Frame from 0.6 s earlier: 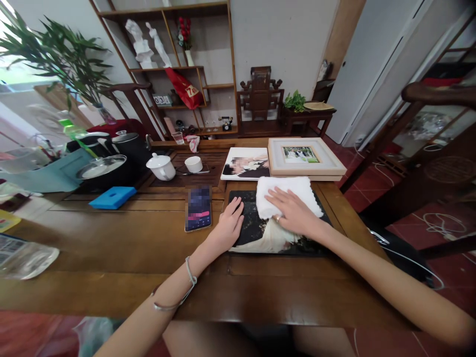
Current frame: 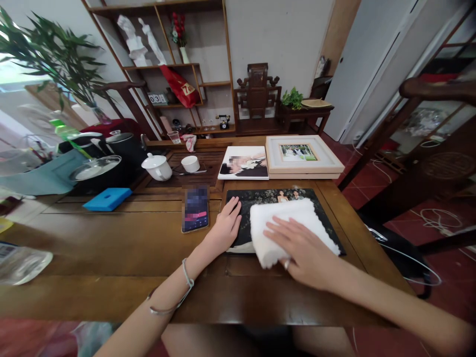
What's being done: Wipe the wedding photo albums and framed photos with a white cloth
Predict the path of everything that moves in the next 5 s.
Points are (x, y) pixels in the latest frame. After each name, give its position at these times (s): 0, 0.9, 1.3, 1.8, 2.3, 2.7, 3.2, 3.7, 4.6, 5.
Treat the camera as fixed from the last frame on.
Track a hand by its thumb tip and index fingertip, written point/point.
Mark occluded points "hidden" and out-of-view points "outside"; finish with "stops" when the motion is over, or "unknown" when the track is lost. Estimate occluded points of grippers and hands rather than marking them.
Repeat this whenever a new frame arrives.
white cloth: (290, 228) (287, 240) (271, 204) (290, 234) (287, 217) (327, 226) (269, 200) (322, 201) (303, 226) (296, 209)
right hand: (285, 259)/(263, 234) (277, 265)/(260, 239) (260, 226)/(248, 203) (294, 268)/(263, 241) (280, 245)/(260, 219) (323, 249)/(296, 223) (258, 220)/(247, 199) (306, 215)/(296, 195) (299, 254)/(274, 227) (289, 231)/(271, 208)

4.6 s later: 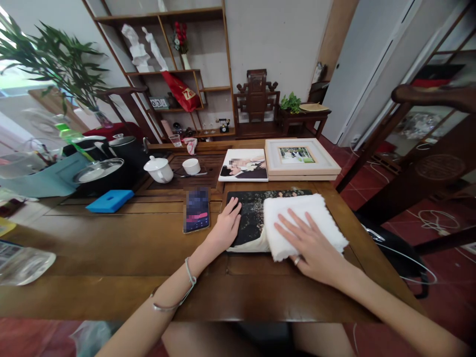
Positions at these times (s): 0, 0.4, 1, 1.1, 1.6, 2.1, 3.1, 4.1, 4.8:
white cloth: (301, 225) (295, 209) (288, 219) (302, 210) (274, 234) (286, 241) (261, 189) (265, 238) (287, 216)
left hand: (239, 215)/(244, 205) (239, 214)/(244, 204) (240, 214)/(243, 204) (241, 214)/(243, 204) (238, 215)/(245, 204) (238, 215)/(244, 205) (240, 215)/(247, 205) (222, 199)/(222, 192) (224, 210)/(224, 204)
right hand: (298, 253)/(274, 226) (288, 230)/(270, 209) (284, 244)/(264, 220) (293, 230)/(279, 207) (258, 265)/(246, 232) (274, 276)/(256, 241) (248, 197)/(245, 189) (261, 271)/(238, 245) (281, 244)/(263, 219)

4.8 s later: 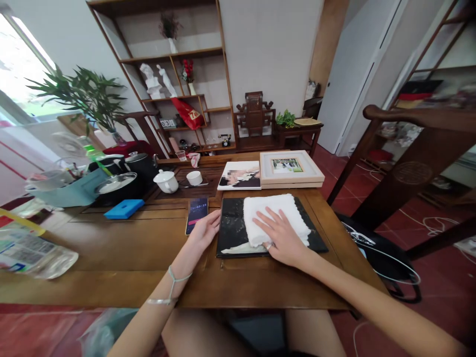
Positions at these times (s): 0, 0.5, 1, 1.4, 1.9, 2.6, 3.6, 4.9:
white cloth: (274, 218) (262, 233) (370, 231) (345, 228) (336, 207) (299, 214) (301, 215) (297, 208)
dark wedding photo plaque with white back and stand: (268, 225) (268, 225) (306, 188) (293, 195) (268, 216) (267, 222) (268, 223) (271, 224)
left hand: (221, 213)/(221, 209) (207, 213)/(215, 208) (260, 208)/(267, 212) (235, 201)/(234, 198) (230, 203)/(231, 202) (233, 204)/(234, 202) (237, 220)/(230, 205) (242, 221)/(243, 209)
right hand: (269, 242)/(253, 221) (259, 251)/(242, 237) (314, 219)/(335, 209) (335, 200)/(342, 191) (334, 224)/(318, 211) (296, 225)/(280, 219) (307, 228)/(282, 219) (292, 222)/(278, 208)

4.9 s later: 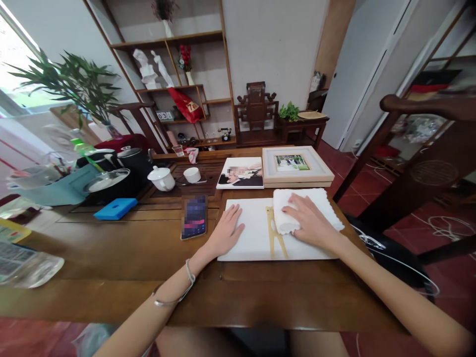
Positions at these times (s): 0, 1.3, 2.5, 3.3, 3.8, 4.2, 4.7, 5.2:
white cloth: (303, 210) (328, 258) (296, 213) (270, 230) (267, 237) (290, 234) (278, 212) (273, 199)
right hand: (298, 225)/(282, 209) (329, 284)/(292, 248) (280, 229)/(271, 208) (254, 252)/(246, 224) (249, 260)/(241, 231) (298, 261)/(266, 234) (267, 227)/(256, 211) (267, 211)/(258, 200)

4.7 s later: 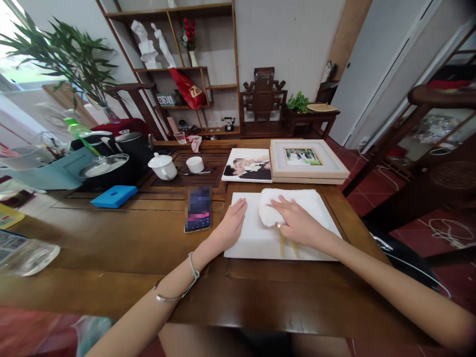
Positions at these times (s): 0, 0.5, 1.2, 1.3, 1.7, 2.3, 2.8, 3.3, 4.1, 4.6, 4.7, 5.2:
white cloth: (290, 209) (285, 195) (315, 209) (314, 207) (338, 255) (335, 241) (314, 203) (342, 264) (321, 261) (287, 198) (290, 208) (289, 215)
right hand: (277, 224)/(265, 206) (278, 207)/(267, 195) (305, 227)/(288, 212) (308, 227)/(288, 210) (345, 283)/(302, 248) (331, 267)/(300, 232) (302, 219)/(288, 195) (333, 286)/(303, 245) (312, 290)/(280, 247) (274, 216)/(267, 194) (275, 229)/(266, 205) (275, 238)/(263, 212)

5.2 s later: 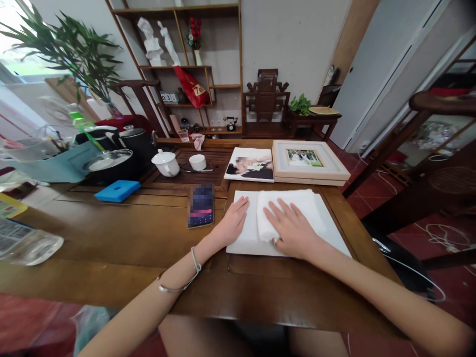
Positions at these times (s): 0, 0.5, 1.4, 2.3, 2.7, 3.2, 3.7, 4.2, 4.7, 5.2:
white cloth: (290, 214) (277, 258) (285, 215) (276, 207) (282, 230) (279, 199) (280, 189) (302, 204) (310, 203) (303, 234)
right hand: (276, 236)/(265, 210) (252, 287)/(244, 243) (270, 230)/(264, 212) (263, 225)/(255, 202) (271, 250)/(257, 228) (270, 210)/(261, 205) (268, 200)/(262, 200) (292, 217)/(278, 200) (306, 220)/(288, 202) (289, 249)/(271, 231)

